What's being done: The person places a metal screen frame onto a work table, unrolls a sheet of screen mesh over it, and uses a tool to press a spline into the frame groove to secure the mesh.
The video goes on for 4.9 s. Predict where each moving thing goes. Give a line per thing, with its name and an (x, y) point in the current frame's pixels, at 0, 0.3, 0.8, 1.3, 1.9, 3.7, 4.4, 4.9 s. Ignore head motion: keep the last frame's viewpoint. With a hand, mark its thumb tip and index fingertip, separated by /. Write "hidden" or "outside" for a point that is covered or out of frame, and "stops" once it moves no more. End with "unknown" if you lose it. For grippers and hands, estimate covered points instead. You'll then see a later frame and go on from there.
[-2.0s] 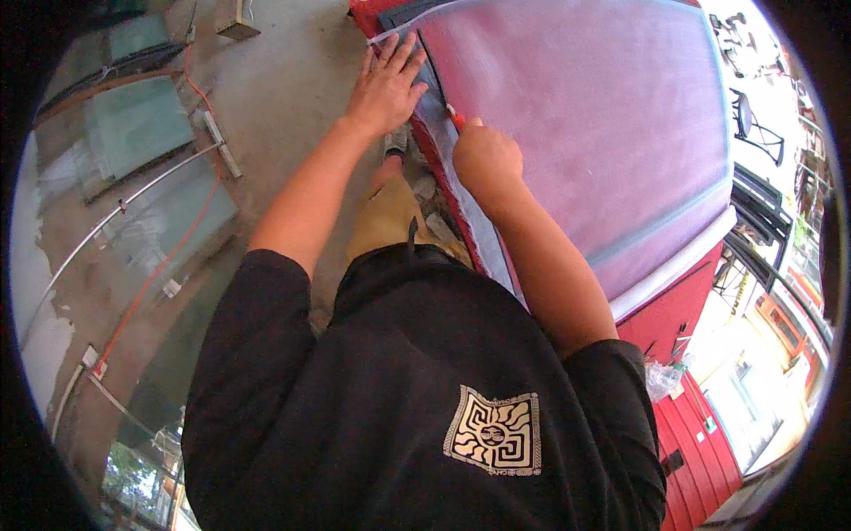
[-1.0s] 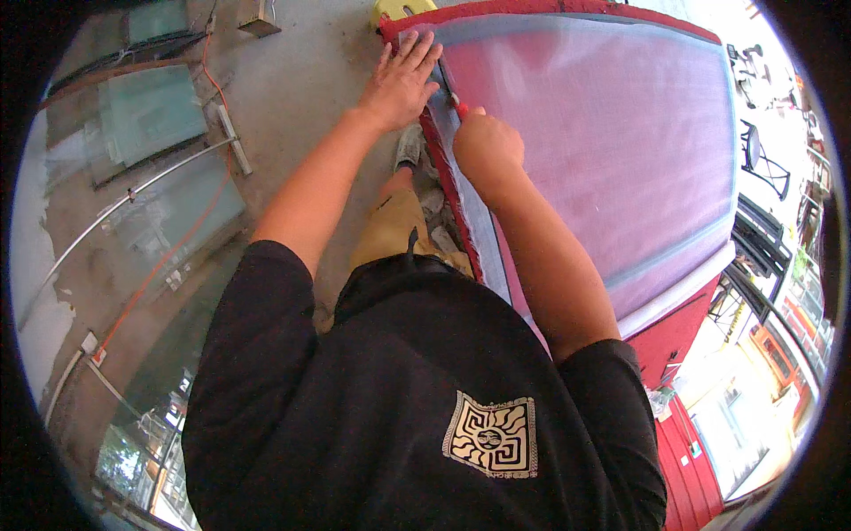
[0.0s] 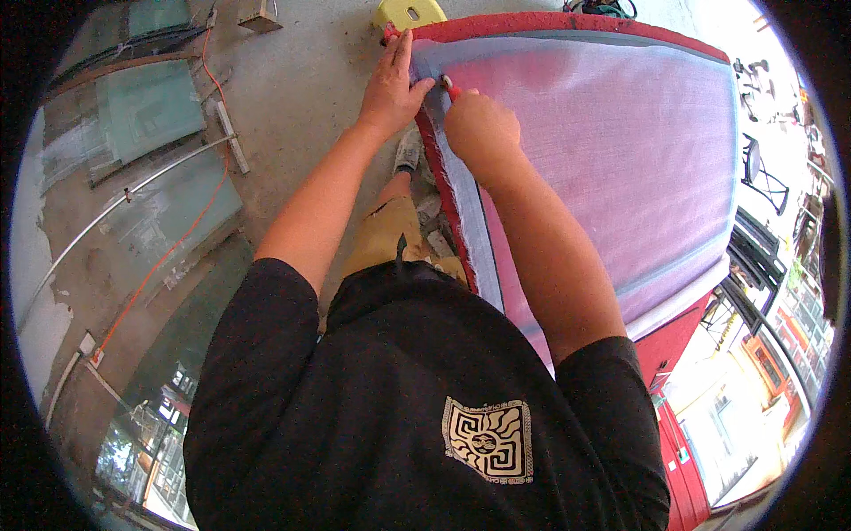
red-handled spline roller: (455, 92) (457, 107) (482, 189) (510, 339) (491, 272) hidden (547, 501) (559, 369)
left hand: (432, 80)/(406, 32) (424, 62)/(413, 51) (428, 55)/(412, 50) (410, 49)/(395, 34) (370, 195)/(372, 193) (421, 297)/(424, 285) (406, 220)/(404, 214) (379, 232)/(376, 225)
right hand: (465, 113)/(470, 114) (464, 121)/(472, 120) (493, 206)/(497, 206) (512, 351)/(514, 352) (485, 291)/(492, 285) unknown

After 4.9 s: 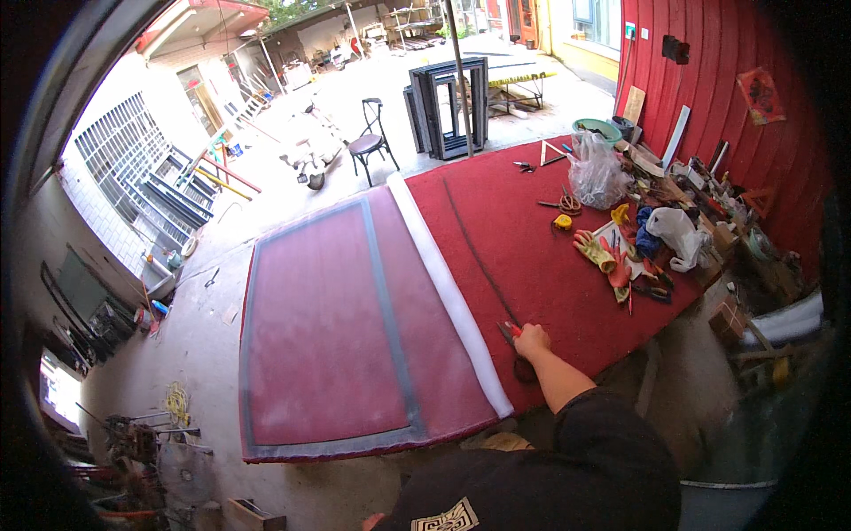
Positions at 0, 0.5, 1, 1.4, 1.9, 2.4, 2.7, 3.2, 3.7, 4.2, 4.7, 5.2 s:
red-handled spline roller: (516, 331) (527, 307) (480, 336) (475, 357) (501, 324) (528, 305) (530, 304) (492, 336) (430, 377) (404, 353) (377, 361) (366, 392)
long black rubber spline strip: (477, 262) (483, 265) (448, 296) (457, 311) (485, 344) (502, 340) (504, 340) (473, 357) (425, 388) (401, 376) (380, 377) (367, 403)
left hand: (385, 504)/(386, 504) (425, 502)/(423, 500) (468, 409)/(471, 403) (477, 418)/(474, 424) (462, 449)/(456, 447) (447, 464)/(444, 462) (447, 469)/(446, 467) (404, 501)/(402, 498) (370, 522)/(366, 519) (356, 523)/(350, 522) (322, 513)/(317, 511) (296, 512)/(298, 507)
right hand: (516, 337)/(526, 332) (526, 312)/(533, 309) (472, 347)/(476, 349) (465, 370)/(469, 372) (485, 333)/(488, 338) (514, 309)/(518, 314) (517, 308)/(521, 315) (472, 339)/(480, 346) (413, 380)/(422, 388) (389, 357)/(393, 361) (360, 363)/(364, 365) (348, 389)/(353, 388)

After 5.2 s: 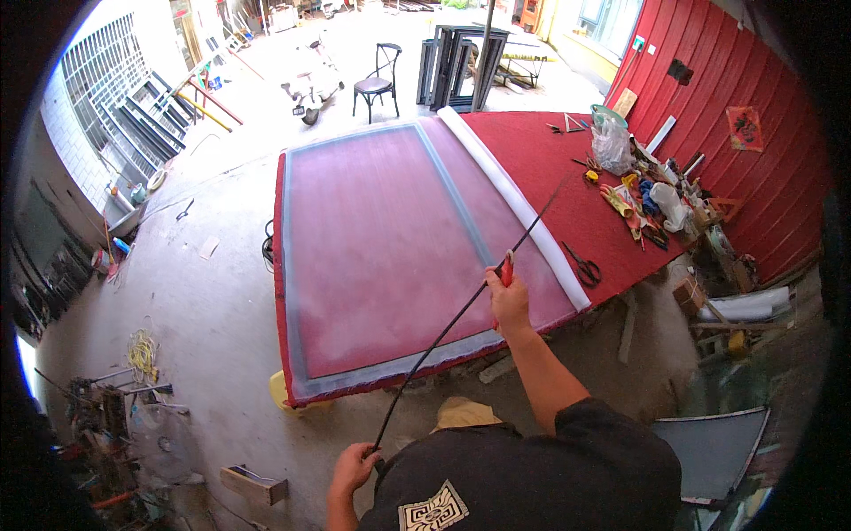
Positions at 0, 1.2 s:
red-handled spline roller: (507, 273) (414, 334)
long black rubber spline strip: (472, 300) (238, 349)
left hand: (377, 456)/(374, 449) (314, 386)/(314, 384)
right hand: (487, 273)/(485, 273) (402, 342)/(408, 336)

